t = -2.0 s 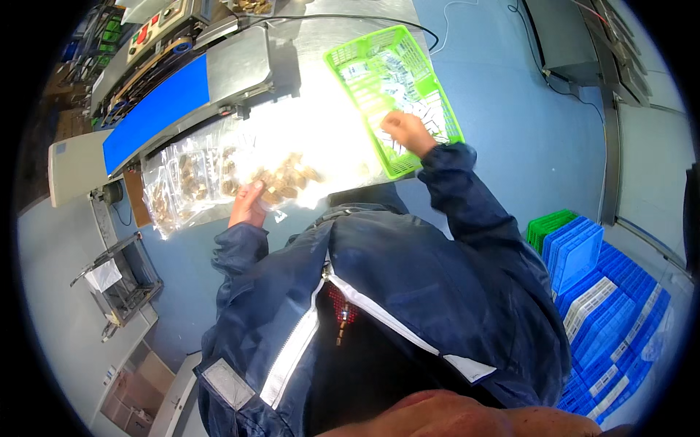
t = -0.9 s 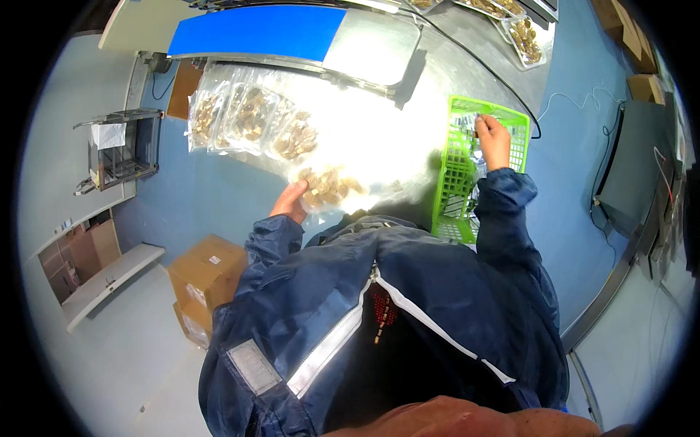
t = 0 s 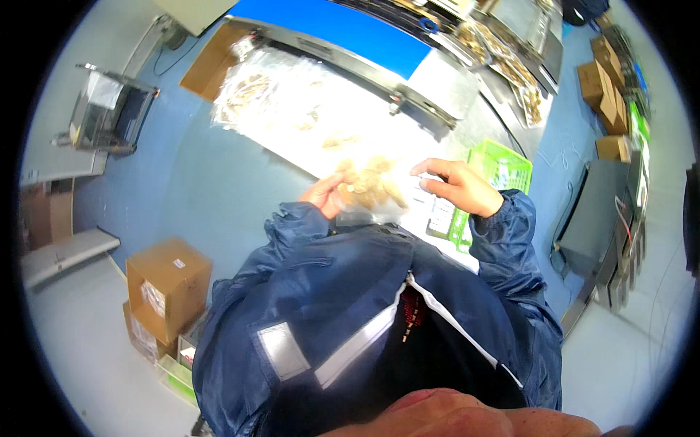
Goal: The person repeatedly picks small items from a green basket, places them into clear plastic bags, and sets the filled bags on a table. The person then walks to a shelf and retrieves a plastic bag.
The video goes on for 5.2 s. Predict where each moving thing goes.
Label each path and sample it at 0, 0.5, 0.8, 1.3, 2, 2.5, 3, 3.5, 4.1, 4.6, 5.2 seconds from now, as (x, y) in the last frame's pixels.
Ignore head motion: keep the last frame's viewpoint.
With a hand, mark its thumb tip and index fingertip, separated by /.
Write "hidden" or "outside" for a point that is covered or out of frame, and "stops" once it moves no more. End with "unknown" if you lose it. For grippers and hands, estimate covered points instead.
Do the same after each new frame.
bagged tray of dried slices: (372, 182) (287, 124) (251, 88) stops
clear plastic bag: hidden hidden hidden hidden hidden (400, 173) (399, 181) (430, 158) (391, 198) (345, 186) (275, 65)
left hand: (339, 174)/(355, 164) (265, 140)/(275, 133) (231, 108)/(231, 108) (323, 168)/(309, 161) (314, 178)/(300, 171) (392, 206)/(391, 179) (391, 191)/(393, 180) (415, 183)/(429, 173) (394, 166)/(392, 169) (331, 142)/(329, 136) (320, 106)/(291, 74)
right hand: (429, 183)/(423, 169) (423, 135)/(423, 137) (388, 133)/(389, 127) (373, 136)/(376, 128) (404, 135)/(399, 121) (627, 219)/(657, 242) (527, 62)/(521, 65) (453, 159)/(444, 156) (404, 186)/(409, 190) (338, 162)/(350, 164) (302, 163)/(283, 132)

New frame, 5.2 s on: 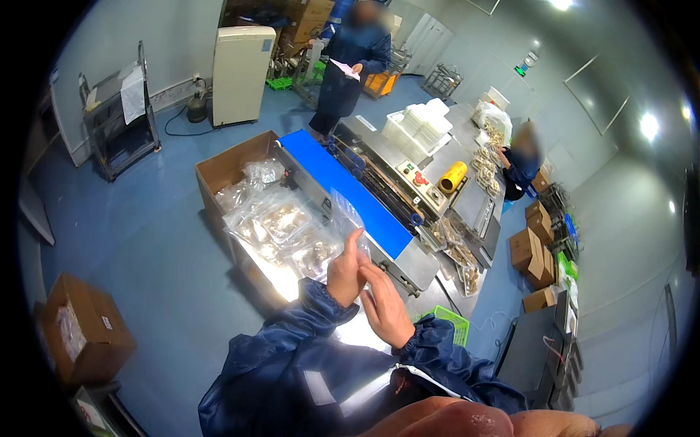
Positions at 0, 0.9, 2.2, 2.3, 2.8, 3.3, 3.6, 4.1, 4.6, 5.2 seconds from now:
clear plastic bag: (349, 222) (354, 196) (372, 312) (377, 311) (383, 315) (387, 309) (387, 302) (377, 319) (387, 332) (377, 325)
clear tray of dried slices: (449, 230) (449, 230) (449, 230) (449, 230) (451, 228) (463, 251) (415, 333) (401, 329) (401, 332) (387, 321)
left hand: (367, 262)/(359, 233) (376, 258)/(367, 225) (348, 298)/(346, 296) (352, 303)/(350, 299) (363, 310)/(359, 303) (371, 305)/(368, 300) (380, 296)/(377, 291) (368, 329)/(368, 318) (381, 331)/(382, 322) (381, 343)/(379, 329)
right hand: (365, 294)/(366, 271) (367, 223)/(367, 204) (455, 241)/(448, 244) (451, 240)/(445, 244) (448, 235)/(444, 238) (475, 263)/(474, 263) (426, 330)/(427, 332) (410, 338)/(409, 342) (409, 338)/(407, 341) (392, 332)/(392, 332)

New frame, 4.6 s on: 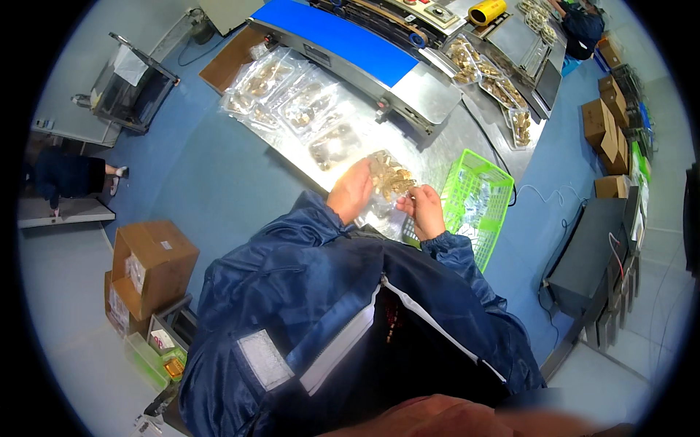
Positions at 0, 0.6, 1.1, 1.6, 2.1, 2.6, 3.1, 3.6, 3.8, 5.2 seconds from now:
clear plastic bag: (385, 180) (374, 171) (354, 193) (338, 171) (339, 165) (336, 168) (329, 164) (334, 155) (325, 169) (361, 180)
clear tray of dried slices: (390, 178) (372, 165) (346, 190) (330, 172) (334, 165) (331, 168) (324, 165) (328, 156) (322, 168) (358, 175)
left hand: (369, 178)/(370, 166) (369, 193)/(364, 175) (315, 194)/(319, 193) (301, 172)/(309, 168) (305, 168)/(310, 169) (302, 173)/(308, 175) (292, 183)/(302, 177) (304, 169)/(309, 163) (293, 172)/(304, 165) (335, 165)/(343, 162)
right hand: (413, 189)/(411, 192) (396, 181)/(398, 180) (383, 172)/(380, 172) (368, 134)/(368, 137) (360, 135)/(360, 140) (354, 144)/(357, 149) (358, 135)/(361, 123) (371, 143)/(368, 138) (424, 145)/(417, 147) (442, 232)/(449, 226)

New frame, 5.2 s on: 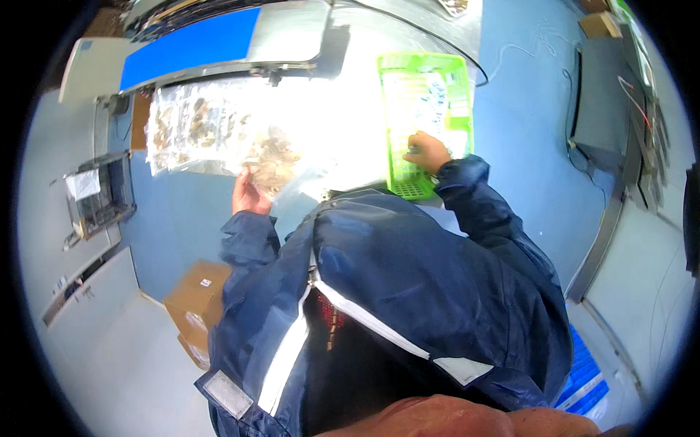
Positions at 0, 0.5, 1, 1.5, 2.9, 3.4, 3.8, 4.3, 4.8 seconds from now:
clear plastic bag: (282, 162) (292, 176) (284, 171) (255, 155) hidden hidden hidden hidden hidden
clear tray of dried slices: (273, 162) (290, 175) (277, 174) (253, 156) hidden hidden hidden hidden hidden
clear plastic bag: hidden hidden hidden hidden (307, 131) (312, 140) (250, 99) (253, 132) (273, 124)
clear tray of dried slices: hidden hidden hidden hidden hidden outside outside outside (372, 13)
small white sachet: (413, 149) (334, 142) hidden hidden hidden hidden hidden hidden hidden
left hand: (245, 170)/(256, 155) (255, 179)/(266, 157) (244, 182)/(257, 157) (230, 159)/(247, 138) (319, 128)/(320, 121) (313, 125)/(302, 138) (263, 141)/(259, 136) (240, 171)/(236, 171) (261, 153)/(256, 149)
right hand: (408, 156)/(413, 145) (339, 157)/(327, 160) (280, 136)/(265, 111) (271, 141)/(258, 130) (312, 107)/(322, 110) (317, 112)/(323, 118) (305, 114)/(297, 106) outside (419, 30)/(410, 11)

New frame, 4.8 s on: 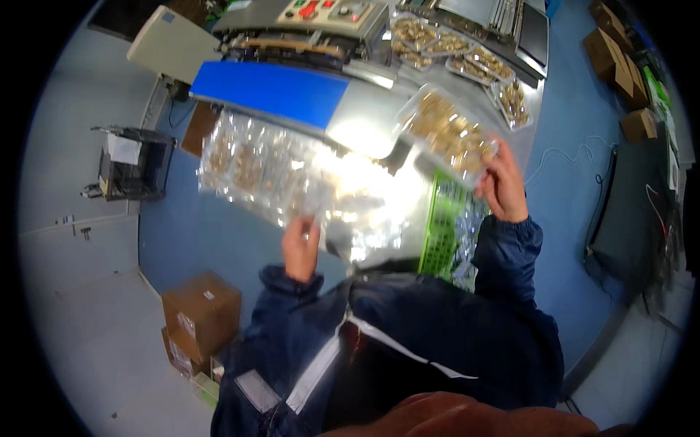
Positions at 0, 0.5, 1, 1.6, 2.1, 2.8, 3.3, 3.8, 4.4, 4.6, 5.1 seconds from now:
clear plastic bag: (334, 202) (357, 241) (377, 257) (370, 233) (351, 239) (355, 231) (346, 234) (342, 240) (331, 252) (320, 261) (300, 274)
clear tray of dried slices: (448, 133) (385, 248) (381, 261) (367, 232) (345, 235) (349, 228) (342, 233) (336, 239) (326, 252) (316, 262) (296, 275)
left hand: (317, 224)/(313, 219) (345, 239)/(341, 231) (362, 247)/(363, 240) (373, 264)/(369, 244) (317, 224)/(326, 220) (325, 214)/(331, 213) (318, 216)/(327, 215) (311, 221)/(321, 216) (301, 233)/(311, 227) (290, 243)/(300, 236) (272, 261)/(282, 253)
right hand: (483, 161)/(480, 136) (413, 261)/(416, 246) (393, 268)/(413, 250) (399, 250)/(404, 243) (467, 249)/(472, 247) (453, 246)/(460, 237) (453, 240)/(458, 239) (448, 193)/(446, 189) (443, 199)/(445, 197) (443, 198)/(449, 194) (457, 196)/(462, 200)

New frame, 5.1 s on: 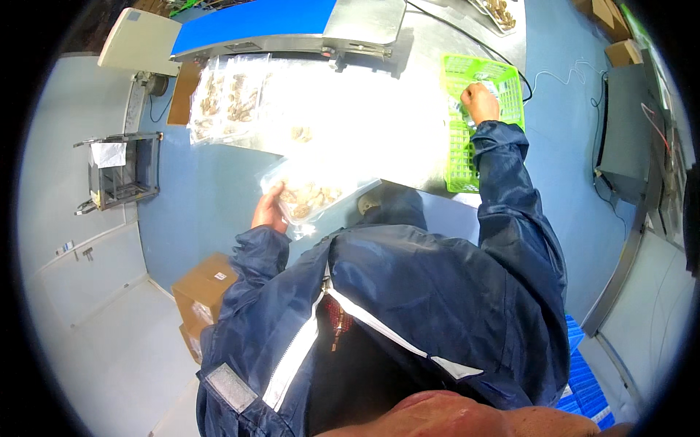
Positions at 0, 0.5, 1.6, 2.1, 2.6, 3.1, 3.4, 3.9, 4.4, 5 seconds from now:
clear plastic bag: (314, 188) (309, 195) (314, 136) (296, 101) stops
clear tray of dried slices: (310, 191) (305, 197) (313, 139) (295, 103) stops
clear plastic bag: hidden hidden hidden (368, 126) (355, 111) (324, 113) (329, 116) (343, 110) (373, 116) (407, 143)
clear tray of dried slices: (499, 13) (499, 13) (499, 13) (499, 13) (499, 13) (499, 13) (493, 12) (505, 11) (400, 165) (416, 174)
left hand: (279, 185)/(289, 177) (274, 192)/(287, 183) (292, 157)/(299, 149) (284, 136)/(273, 141) (346, 125)/(346, 113) (304, 142)/(302, 137) (322, 137)/(318, 134) (331, 130)/(327, 128) (360, 134)/(357, 125) (375, 164)/(377, 146)
right hand: (464, 92)/(469, 96) (464, 97)/(470, 94) (406, 93)/(415, 87) (410, 101)/(411, 97) (378, 123)/(385, 104) (484, 34)/(483, 36) (506, 29)/(503, 33) (516, 30)/(515, 34) (429, 179)/(434, 188) (420, 197)/(425, 184)

